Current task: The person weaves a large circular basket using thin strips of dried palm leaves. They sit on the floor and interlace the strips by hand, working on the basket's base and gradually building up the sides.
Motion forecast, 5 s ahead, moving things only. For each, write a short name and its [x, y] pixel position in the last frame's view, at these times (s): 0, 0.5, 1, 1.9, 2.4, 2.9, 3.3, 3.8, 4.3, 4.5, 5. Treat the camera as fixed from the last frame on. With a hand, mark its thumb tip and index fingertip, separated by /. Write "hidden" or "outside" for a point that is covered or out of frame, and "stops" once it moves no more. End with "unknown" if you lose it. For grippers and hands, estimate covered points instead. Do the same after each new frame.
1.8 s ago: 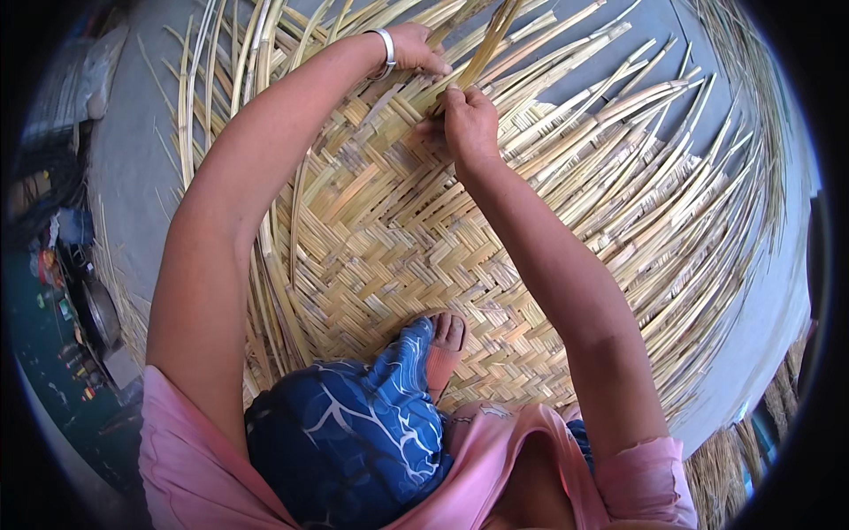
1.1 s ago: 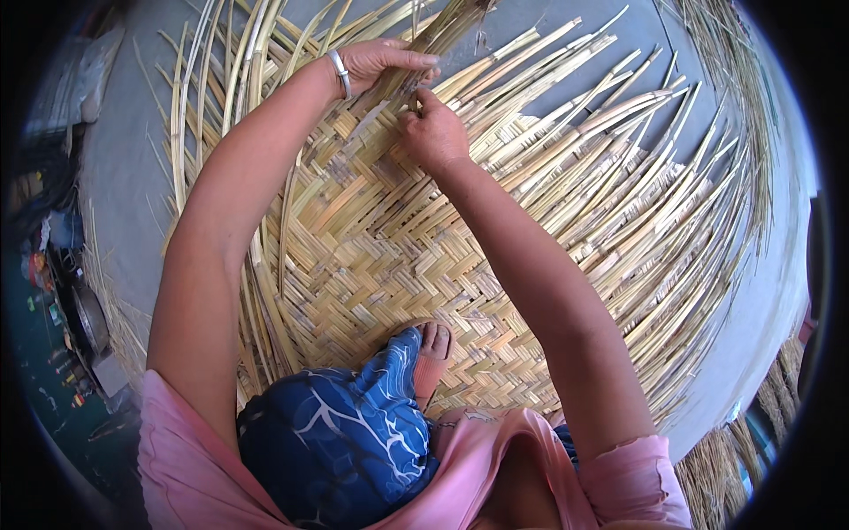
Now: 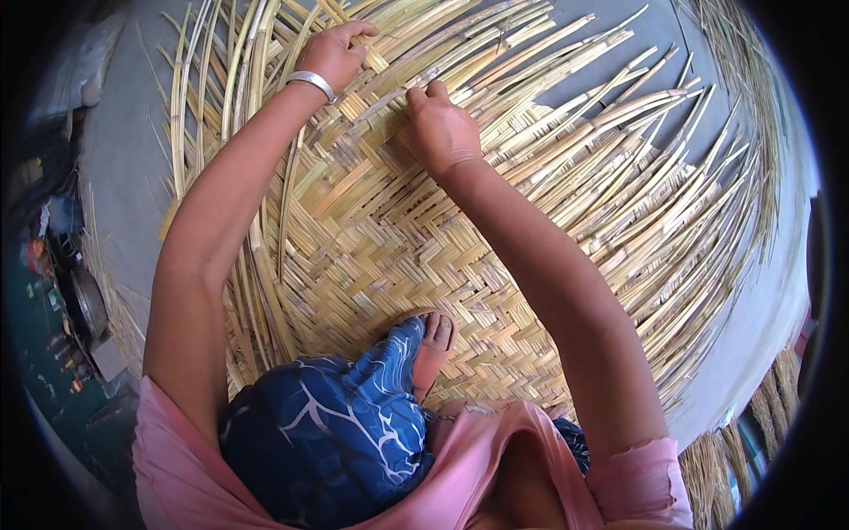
yellow dried palm strip: [374, 58] [356, 42] [352, 33] [390, 12] [401, 14] [384, 25] [374, 27] [369, 29] hidden hidden hidden
left hand: [365, 50]/[370, 32] [331, 57]/[326, 23] [314, 21]/outside [396, 15]/[382, 11] [391, 33]/[383, 28] [384, 26]/[384, 22] [390, 21]/[385, 18] [364, 20]/[374, 15] [354, 21]/[361, 20] [357, 19]/[355, 21] [348, 29]/[351, 21]
right hand: [417, 123]/[419, 108] [419, 120]/[420, 106] [374, 63]/[378, 51] [377, 54]/[378, 55] [380, 50]/[380, 54] [379, 53]/[388, 52] [386, 56]/[392, 52] [385, 57]/[391, 50] [386, 59]/[390, 53] [385, 61]/[389, 49] [385, 66]/[384, 49]

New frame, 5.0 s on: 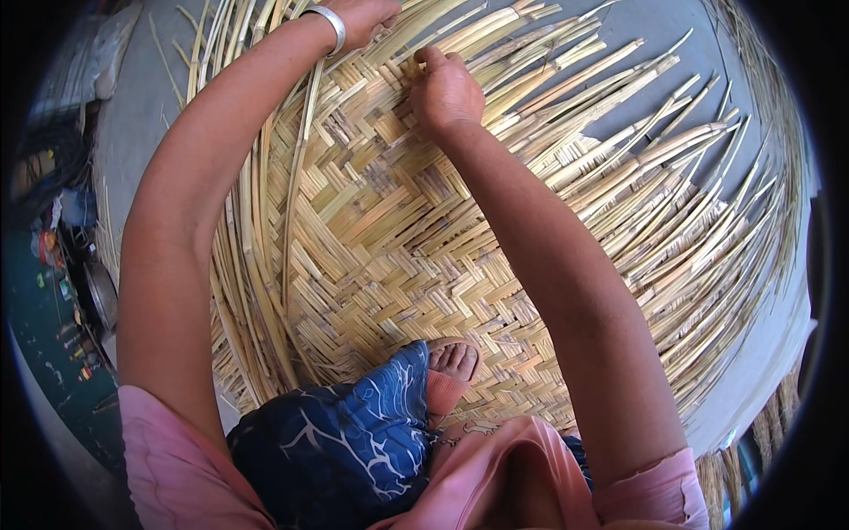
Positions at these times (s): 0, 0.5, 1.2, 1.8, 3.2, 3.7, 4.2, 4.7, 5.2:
long tan dried palm strip: [299, 156] [299, 156] [299, 156] [296, 220] [292, 344] [292, 344] [305, 199] [671, 445] [622, 382]
left hand: [381, 35]/[384, 26] [377, 35]/[375, 32] [408, 112]/[415, 83] [298, 173]/[281, 158] [232, 158]/[259, 167] [255, 114]/[263, 127] [306, 150]/[287, 142] [472, 106]/[479, 105] [573, 413]/[571, 398]
right hand: [422, 80]/[421, 60] [412, 92]/[411, 88] [451, 321]/[438, 289] [521, 362]/[519, 347] [526, 341]/[528, 337] [526, 339]/[525, 331] [525, 338]/[525, 330] [565, 320]/[559, 308] [740, 351]/[736, 351]

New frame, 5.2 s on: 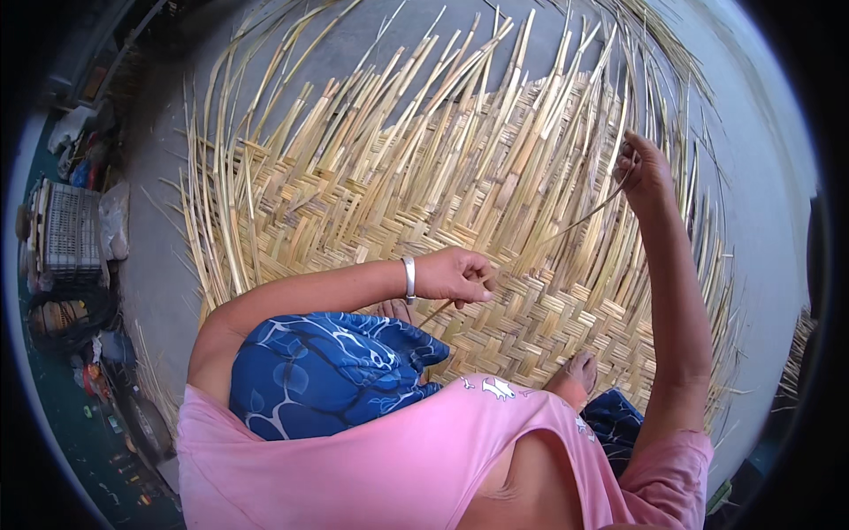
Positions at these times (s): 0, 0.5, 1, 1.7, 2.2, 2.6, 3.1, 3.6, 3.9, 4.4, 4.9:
long tan dried palm strip: [531, 249] [588, 288] [598, 277] [627, 206] [620, 172] [620, 188] [611, 195] [619, 199] [586, 183] [587, 174] [592, 177]
left hand: [493, 297]/[490, 291] [505, 283]/[488, 307] [524, 268]/[497, 265] [485, 160]/[484, 139] [448, 173]/[435, 158] [434, 169]/[423, 165] [439, 175]/[436, 173] [431, 181]/[437, 165] [451, 194]/[441, 180] [452, 141]/[465, 161] [524, 189]/[499, 183]
right hand: [632, 134]/[632, 139] [805, 317]/[801, 315] unknown

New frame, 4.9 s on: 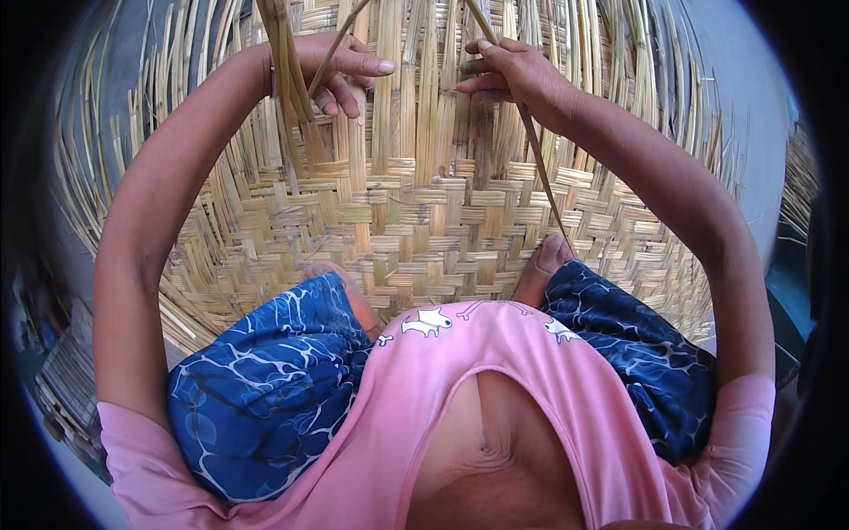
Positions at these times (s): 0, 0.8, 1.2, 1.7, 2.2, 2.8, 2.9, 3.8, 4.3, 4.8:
long tan dried palm strip: [483, 24] [544, 55] [544, 96] [546, 84] [552, 82] [488, 62] [470, 70] [346, 131] [299, 137] [307, 138]
left hand: [390, 80]/[368, 83] [458, 51]/[433, 72] [484, 52]/[464, 67] [472, 72]/[462, 71] outside/[477, 28] [479, 4]/[472, 5] outside [211, 152]/[216, 155] [219, 151]/[227, 154] [239, 152]/[243, 166]
right hand: [482, 42]/[472, 52] [532, 47]/[513, 47] [532, 56]/[512, 56] [527, 52]/[518, 61] [548, 65]/[535, 69] [500, 120]/[481, 120] [497, 115]/[483, 119] [535, 137]/[539, 144] [533, 136]/[547, 147] [555, 140]/[569, 151]

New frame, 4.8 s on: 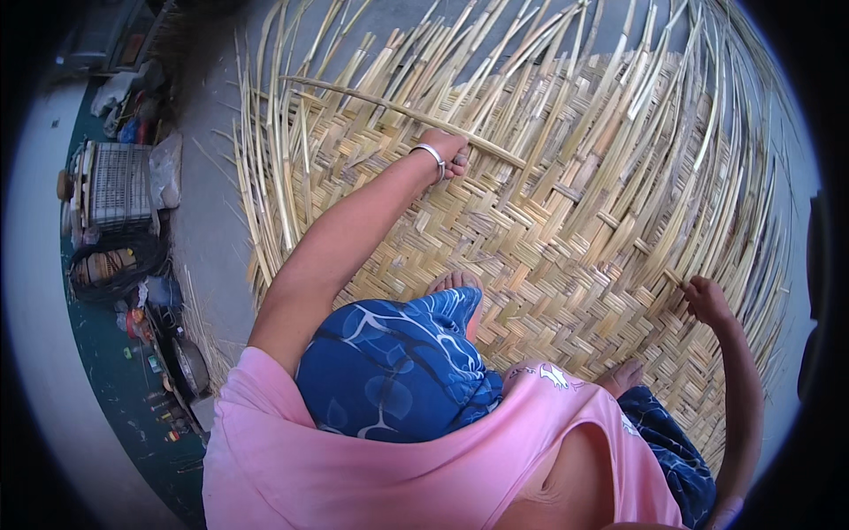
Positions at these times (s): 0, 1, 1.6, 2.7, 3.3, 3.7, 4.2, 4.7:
long tan dried palm strip: [527, 167] [591, 232] [590, 235] [586, 233] [568, 217] [549, 205] [506, 173] [508, 168]
left hand: [466, 137]/[463, 150] [500, 168]/[490, 159] [545, 227]/[575, 212] [550, 214]/[568, 208] [547, 200]/[563, 196] [439, 148]/[439, 142] [396, 111]/[409, 118] [468, 125]/[470, 114]
right hand: [683, 283]/[687, 297] [664, 289]/[670, 299] [647, 284]/[641, 268] [629, 265]/[617, 253] [604, 243]/[592, 238] [611, 259]/[593, 247] [510, 177]/[512, 163] [504, 169]/[512, 171]

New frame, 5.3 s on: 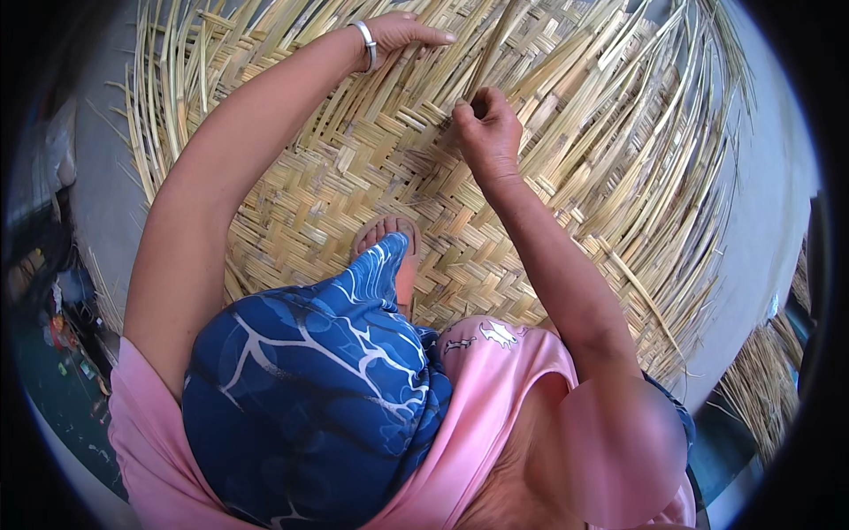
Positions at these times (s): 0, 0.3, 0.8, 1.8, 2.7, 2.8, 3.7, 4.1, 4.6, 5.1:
long tan dried palm strip: [467, 109] [477, 108] [455, 98] [381, 68] [382, 45] [381, 46] [388, 48] [387, 49] [390, 49] [364, 53]
left hand: [457, 39]/[451, 47] [471, 57]/[463, 58] [459, 64]/[463, 53] [281, 25]/[285, 26] [383, 12]/[377, 7] [379, 21]/[367, 15] [384, 24]/[378, 27] [374, 24]/[376, 27] [368, 23]/[376, 21] [349, 3]/outside
right hand: [462, 104]/[471, 105] [465, 107]/[474, 111] [448, 112]/[456, 95] [401, 84]/[395, 73] [376, 52]/[390, 55] [376, 53]/[389, 55] [380, 52]/[392, 59] [377, 55]/[391, 62] [381, 53]/[392, 62] [366, 64]/[375, 61]

